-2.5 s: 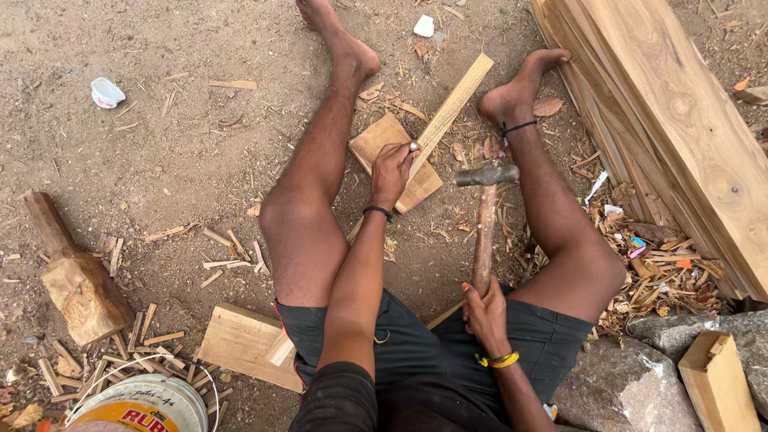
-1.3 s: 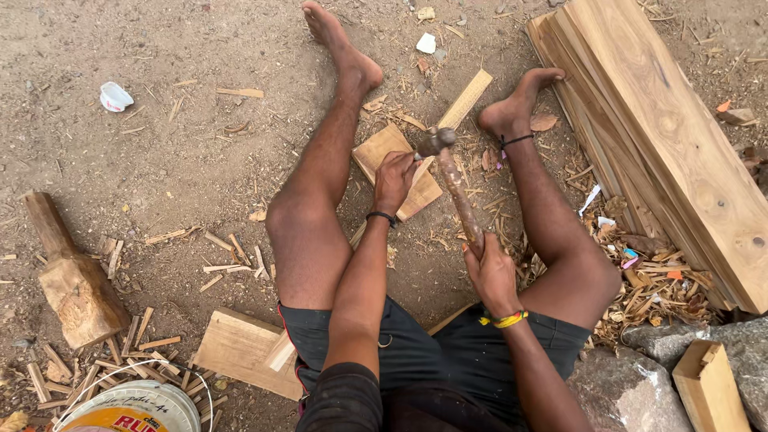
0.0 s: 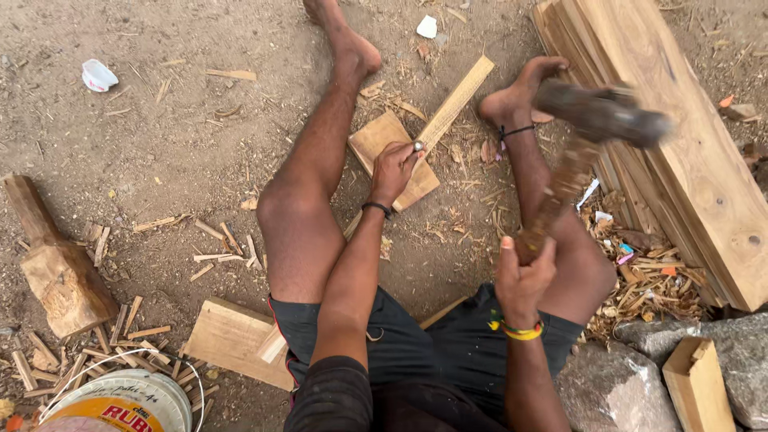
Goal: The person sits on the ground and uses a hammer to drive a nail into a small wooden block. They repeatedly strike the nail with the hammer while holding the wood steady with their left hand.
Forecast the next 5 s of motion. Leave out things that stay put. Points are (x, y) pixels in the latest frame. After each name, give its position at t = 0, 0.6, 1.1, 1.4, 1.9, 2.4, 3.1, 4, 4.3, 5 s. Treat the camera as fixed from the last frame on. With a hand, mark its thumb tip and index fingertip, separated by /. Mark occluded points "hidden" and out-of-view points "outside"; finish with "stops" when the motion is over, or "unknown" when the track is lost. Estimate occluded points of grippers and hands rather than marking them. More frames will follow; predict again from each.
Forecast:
wooden-handled hammer: (570, 168) (451, 200) (576, 162) (646, 204) (463, 190) (647, 196) (476, 183) (537, 192) (574, 194) (450, 186)
left hand: (421, 158)/(421, 150) (421, 167)/(425, 161) (413, 164)/(412, 156) (411, 165)/(412, 155) (408, 168)/(411, 160) (417, 166)/(418, 156) (412, 166)/(414, 158) (416, 163)/(417, 156) (420, 167)/(420, 160) (419, 171)/(421, 164)
right hand: (507, 242)/(524, 243) (468, 249)/(481, 245) (507, 241)/(521, 242) (521, 247)/(538, 245) (469, 253)/(484, 248) (523, 243)/(538, 240) (467, 258)/(481, 256) (490, 237)/(497, 235) (512, 233)/(521, 229) (460, 230)/(474, 225)

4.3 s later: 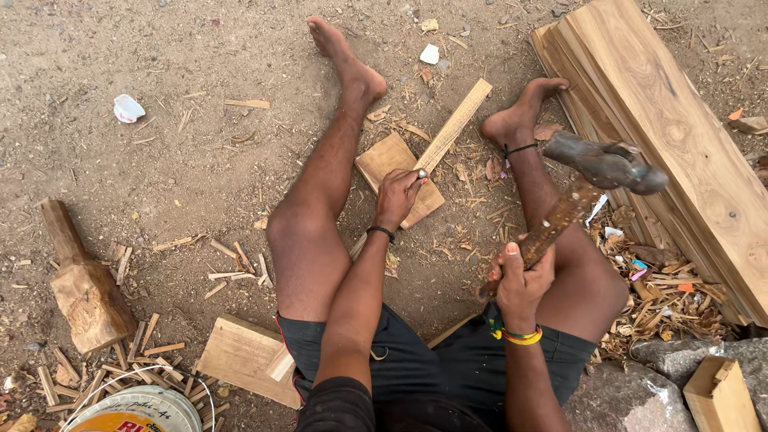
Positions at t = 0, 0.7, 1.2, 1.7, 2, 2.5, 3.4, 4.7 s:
wooden-handled hammer: (572, 204) (452, 199) (532, 186) (559, 193) (440, 210) (646, 203) (614, 196) (474, 235)
nail-like metal chisel: (421, 175) (425, 176) (406, 172) (411, 180) (408, 179) (414, 178) (416, 180) (414, 164)
left hand: (423, 181)/(423, 174) (422, 185)/(424, 178) (408, 178)/(410, 170) (411, 185)/(411, 176) (404, 183)/(405, 174) (414, 184)/(415, 176) (419, 186)/(418, 179) (418, 166)/(417, 161)
right hand: (512, 244)/(522, 240) (463, 242)/(477, 237) (490, 236)/(497, 235) (494, 237)/(506, 234) (454, 255)/(467, 247) (539, 237)/(551, 229) (526, 235)/(538, 229) (464, 255)/(467, 262)

